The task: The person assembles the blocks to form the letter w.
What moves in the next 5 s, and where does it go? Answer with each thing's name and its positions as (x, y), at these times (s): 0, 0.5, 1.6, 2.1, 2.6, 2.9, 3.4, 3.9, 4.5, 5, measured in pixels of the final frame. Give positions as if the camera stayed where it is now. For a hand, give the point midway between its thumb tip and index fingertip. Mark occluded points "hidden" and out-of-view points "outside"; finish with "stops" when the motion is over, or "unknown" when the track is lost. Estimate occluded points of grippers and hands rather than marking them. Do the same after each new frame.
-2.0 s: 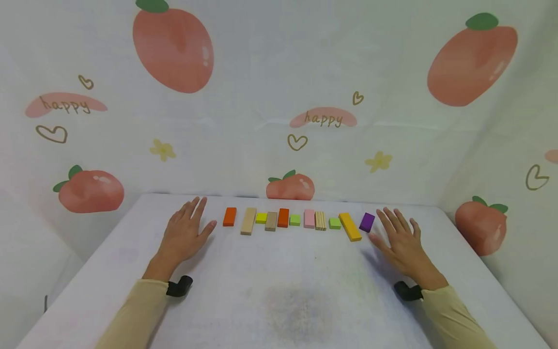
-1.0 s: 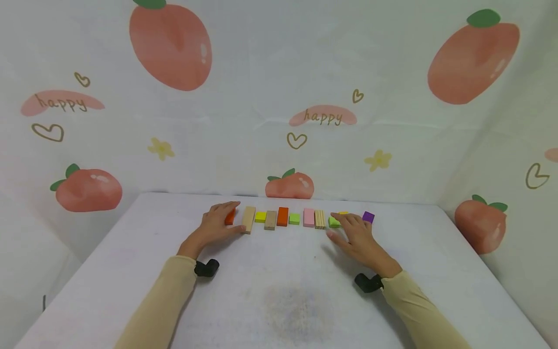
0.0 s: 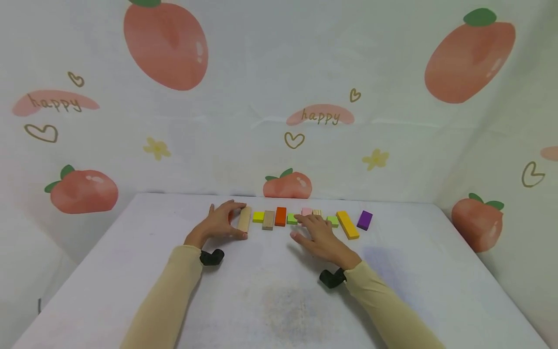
long pale wooden block: (244, 219) (228, 222) (206, 223) (208, 223) (229, 229) (237, 239) (243, 252) (244, 254) stops
orange rectangular block: (225, 216) (225, 216) (226, 215) (228, 216) (258, 221) (278, 224) (282, 228) (283, 229) (281, 229) (250, 219)
left hand: (242, 221) (226, 224) (204, 225) (206, 225) (229, 231) (237, 242) (243, 255) (245, 256) (244, 266) (244, 269)
right hand: (290, 227) (279, 226) (224, 216) (224, 217) (256, 222) (275, 226) (280, 230) (281, 231) (278, 231) (247, 219)

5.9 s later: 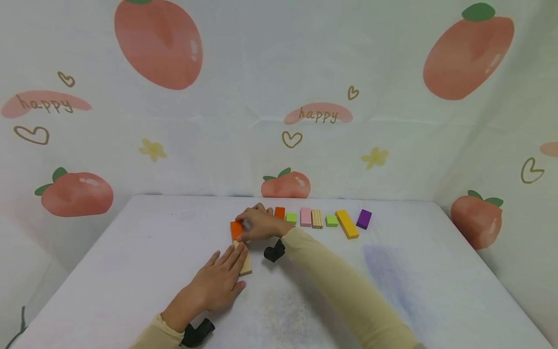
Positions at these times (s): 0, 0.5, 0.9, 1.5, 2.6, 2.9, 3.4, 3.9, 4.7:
light green square block: (331, 220) (331, 220) (331, 220) (331, 220) (331, 221) (330, 222) (312, 227) (267, 269) (258, 278)
right hand: (232, 232) (233, 229) (251, 222) (318, 220) (328, 224) (329, 224) (309, 230) (263, 271) (252, 281)

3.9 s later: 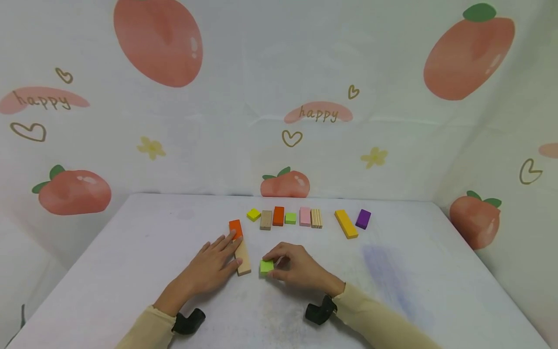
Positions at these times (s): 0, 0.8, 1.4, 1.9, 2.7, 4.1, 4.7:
light green square block: (267, 268) (257, 276) stops
short brown wooden block: (266, 220) (266, 220) (266, 220) (266, 220) (265, 220) (271, 258) (271, 257)
right hand: (263, 270) (252, 280) (252, 280) (257, 269) (259, 222) (263, 262) (265, 257)

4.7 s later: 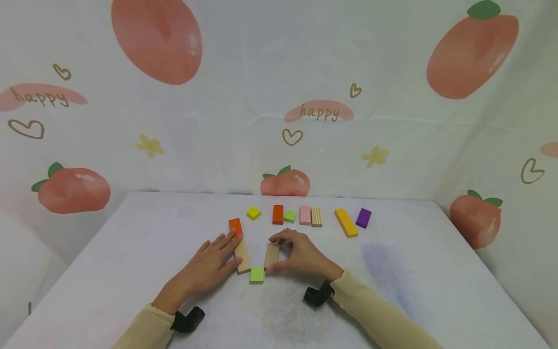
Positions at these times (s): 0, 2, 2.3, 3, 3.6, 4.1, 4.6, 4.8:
orange rectangular block: (278, 214) (276, 234) stops
pink rectangular block: (305, 215) (305, 211) (305, 211) (305, 211) (305, 211) (305, 211) (306, 206) (306, 204)
right hand: (265, 256) (270, 238) (270, 238) (270, 237) (269, 236) (276, 230) (281, 223) (285, 221)

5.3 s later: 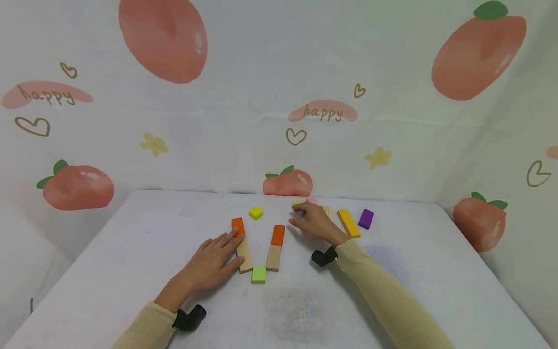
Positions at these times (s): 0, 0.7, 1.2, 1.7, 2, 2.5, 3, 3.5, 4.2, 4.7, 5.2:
yellow square block: (256, 212) (256, 212) (256, 212) (256, 212) (256, 212) (259, 213) (273, 208) (290, 220) stops
left hand: (240, 249) (253, 247) (274, 251) stops
right hand: (289, 217) (289, 219) (289, 219) (271, 212) (257, 211) (254, 216) (269, 211) (285, 225) (285, 226) (285, 225) (308, 205)

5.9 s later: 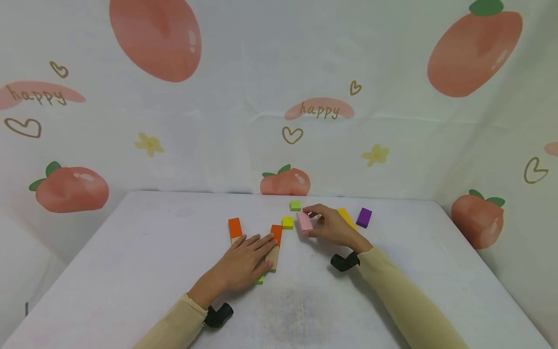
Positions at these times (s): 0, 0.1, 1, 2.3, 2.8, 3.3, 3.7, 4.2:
pink rectangular block: (304, 223) (303, 230) (300, 237) stops
striped wooden block: (323, 211) (323, 211) (323, 211) (323, 217) (319, 229) (315, 264) (309, 258) (307, 258)
right hand: (301, 223) (300, 231) (296, 240) (320, 217) (316, 230) (311, 264) (305, 260) (301, 262)

